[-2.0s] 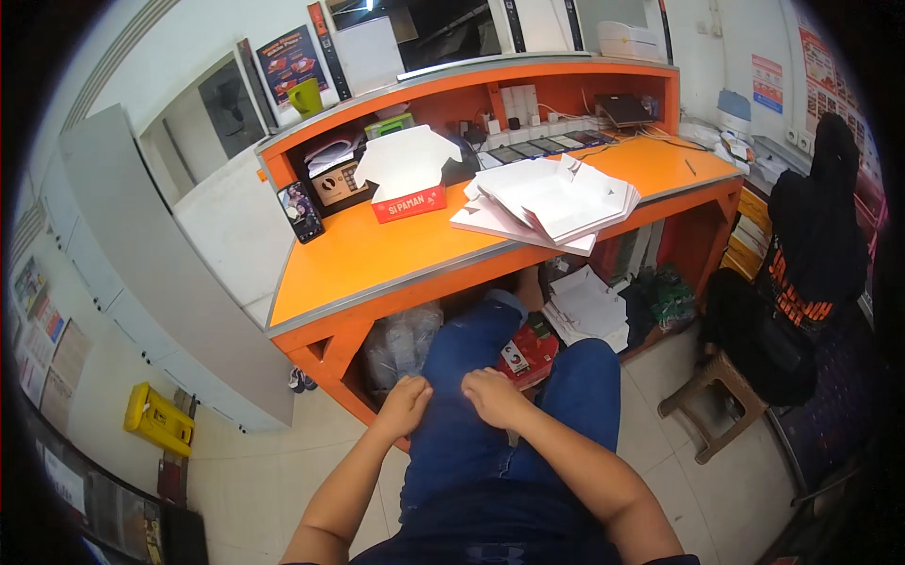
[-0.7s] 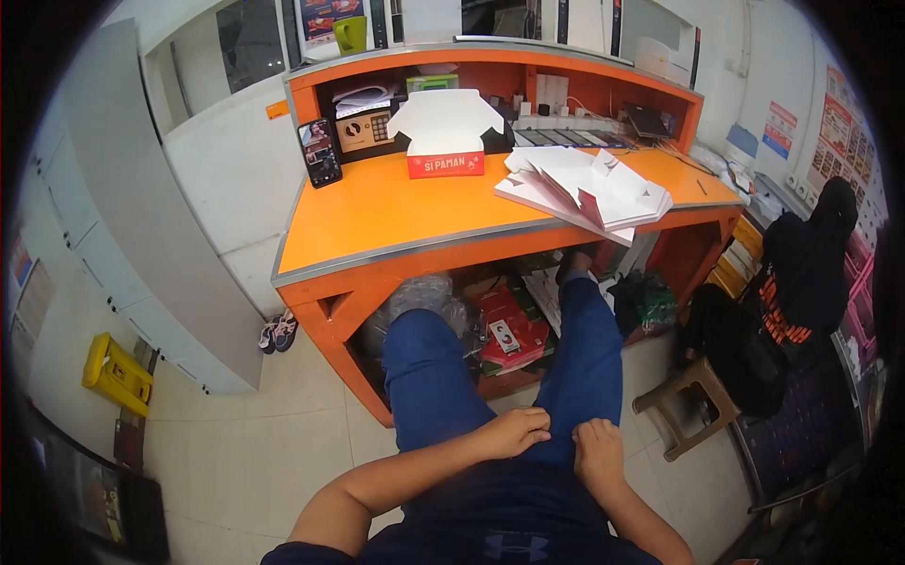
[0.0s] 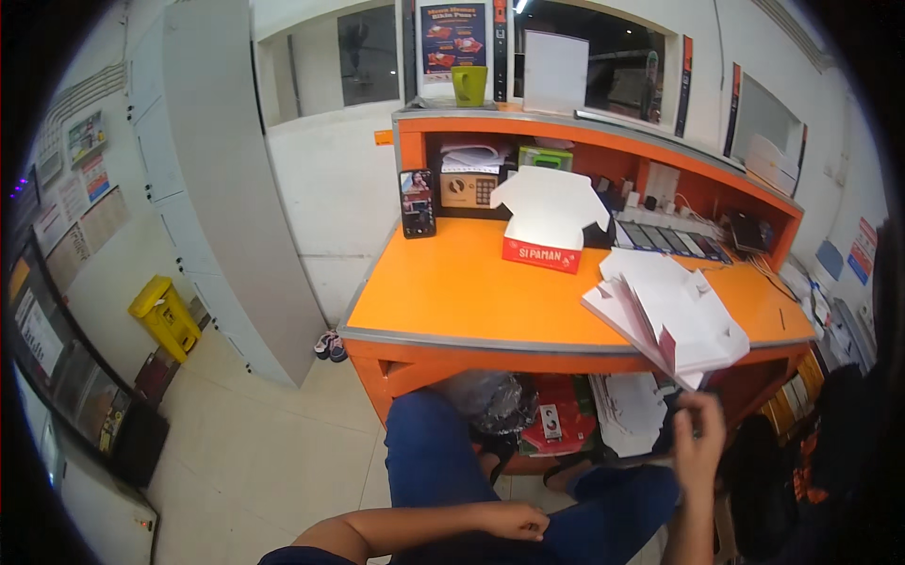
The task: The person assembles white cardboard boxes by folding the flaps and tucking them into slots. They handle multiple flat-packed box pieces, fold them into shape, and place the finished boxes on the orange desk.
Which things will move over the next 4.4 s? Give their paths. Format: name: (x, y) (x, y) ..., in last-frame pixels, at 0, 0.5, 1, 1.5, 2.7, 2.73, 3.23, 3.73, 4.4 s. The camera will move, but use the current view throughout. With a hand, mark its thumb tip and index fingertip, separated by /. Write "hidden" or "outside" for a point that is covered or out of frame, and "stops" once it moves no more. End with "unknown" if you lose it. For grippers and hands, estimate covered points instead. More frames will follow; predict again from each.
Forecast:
red and white cardboard box: (689, 319) (682, 314) (677, 319) (694, 292) (596, 430) (587, 431) (567, 451) (560, 453) (553, 457)
left hand: (542, 538)/(534, 533) (539, 512)/(536, 507) (517, 525)/(522, 515) (524, 520)/(528, 513) (554, 506)/(561, 499) (560, 491)/(570, 487) (554, 463)/(553, 466) (542, 463)/(537, 458) (548, 458)/(543, 444)
right hand: (676, 421)/(684, 405) (678, 336)/(676, 337) (675, 358)/(682, 338) (727, 322)/(717, 322) (646, 453)/(638, 446) (629, 458)/(621, 451) (559, 470)/(561, 465) (545, 468)/(553, 465) (540, 468)/(550, 466)

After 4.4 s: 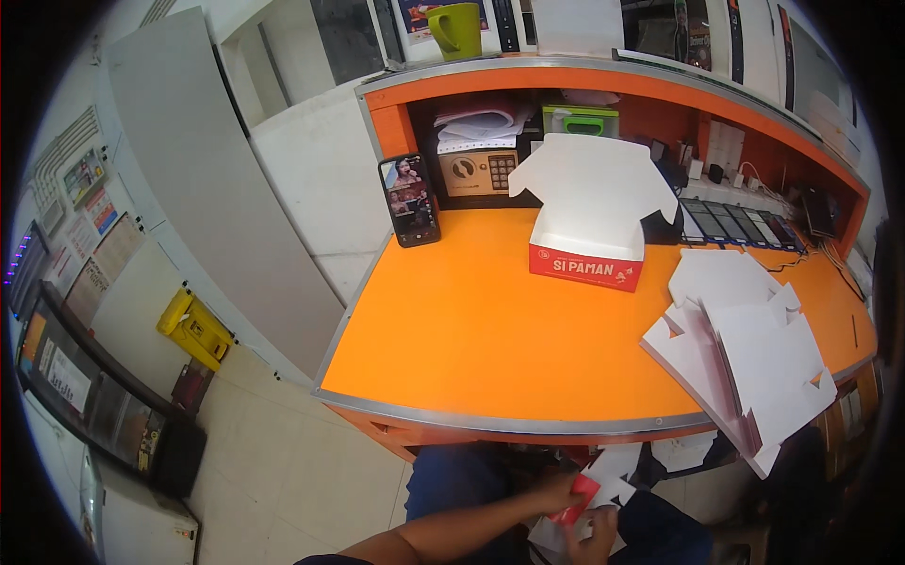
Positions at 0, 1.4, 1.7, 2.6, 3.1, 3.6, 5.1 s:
red and white cardboard box: (591, 497) (587, 502) (589, 503) (599, 502) (604, 499) (604, 499) (608, 484)
left hand: (585, 500)/(581, 480) (582, 505)/(583, 483) (584, 505)/(586, 482) (591, 503)/(601, 474) (591, 498)/(606, 470) (591, 497)/(605, 477) (594, 490)/(599, 457)
right hand: (572, 522)/(582, 520) (586, 516)/(588, 519) (584, 514)/(587, 517) (623, 496)/(617, 508) (611, 498)/(601, 515) (608, 496)/(600, 516) (604, 482)/(611, 478)

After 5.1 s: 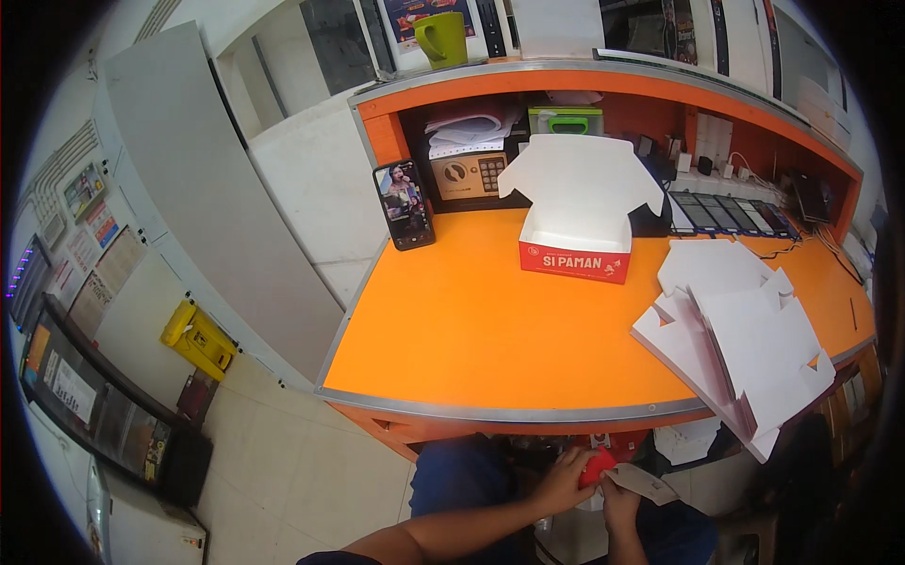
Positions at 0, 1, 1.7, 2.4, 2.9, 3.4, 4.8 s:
red and white cardboard box: (608, 477) (620, 468) (576, 478) (574, 474) (575, 475) (577, 481) (587, 484)
left hand: (594, 483)/(597, 451) (587, 488)/(586, 481) (579, 439)/(585, 445) (591, 457)/(596, 451) (591, 461)/(599, 464) (597, 476)/(607, 476) (593, 487)/(604, 471)
right hand: (604, 476)/(611, 471) (663, 473)/(668, 457) (609, 505)/(600, 483) (586, 500)/(602, 473) (580, 511)/(588, 480) (596, 494)/(609, 469) (600, 496)/(605, 486)

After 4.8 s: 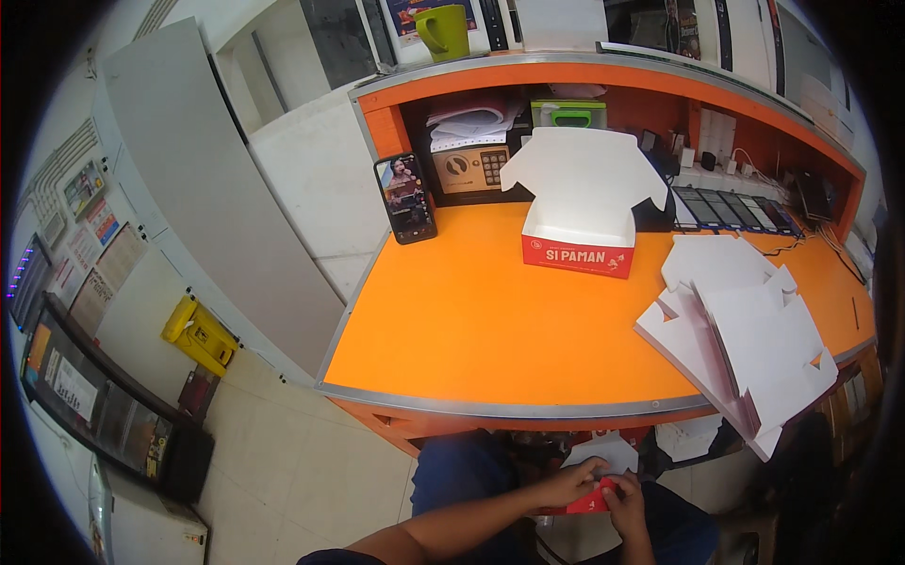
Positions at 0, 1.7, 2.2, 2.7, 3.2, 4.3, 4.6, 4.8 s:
red and white cardboard box: (591, 480) (570, 503) (562, 548) hidden hidden (602, 489) (629, 516) (655, 531)
left hand: (597, 483)/(608, 467) (565, 452)/(563, 446) (569, 460)/(565, 450) (581, 479)/(576, 469) (591, 476)/(587, 465) (604, 459)/(611, 456) (608, 493)/(622, 481) (612, 517)/(629, 503)
right hand: (603, 492)/(609, 482) (563, 506)/(573, 497) (577, 506)/(584, 498) (584, 484)/(592, 474) (599, 488)/(606, 476) (608, 503)/(644, 466) (659, 506)/(681, 480) (672, 505)/(687, 492)

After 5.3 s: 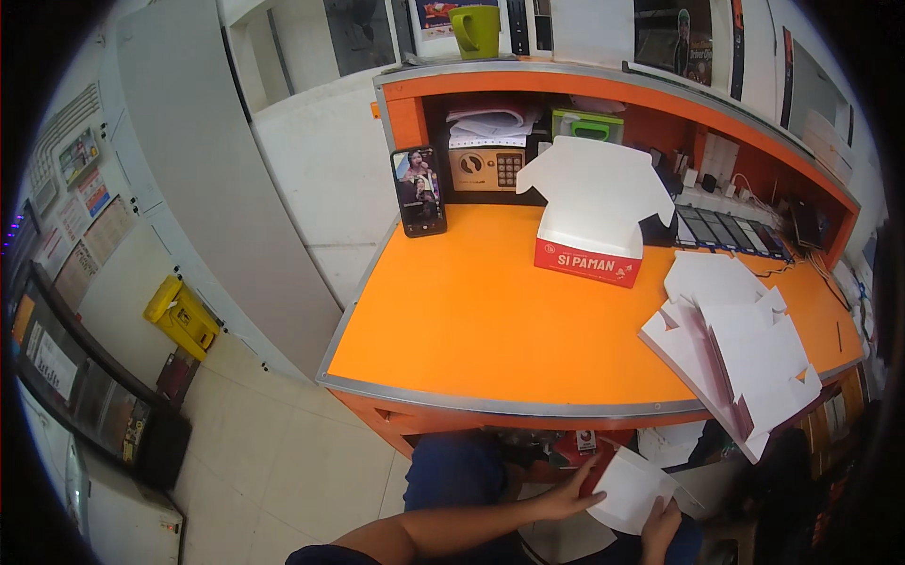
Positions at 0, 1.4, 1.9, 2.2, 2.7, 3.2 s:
red and white cardboard box: (629, 489) (635, 506) (642, 494) (655, 494) (732, 375) (596, 182)
left hand: (602, 493)/(601, 454) (600, 483)/(607, 464) (601, 476)/(609, 466) (595, 465)/(606, 467) (602, 497)/(604, 486) (587, 506)/(595, 489)
right hand: (660, 498)/(663, 494) (677, 519)/(684, 504) (636, 546)/(644, 533) (650, 554)/(655, 551) (714, 490)/(719, 482) (642, 228)/(646, 219)

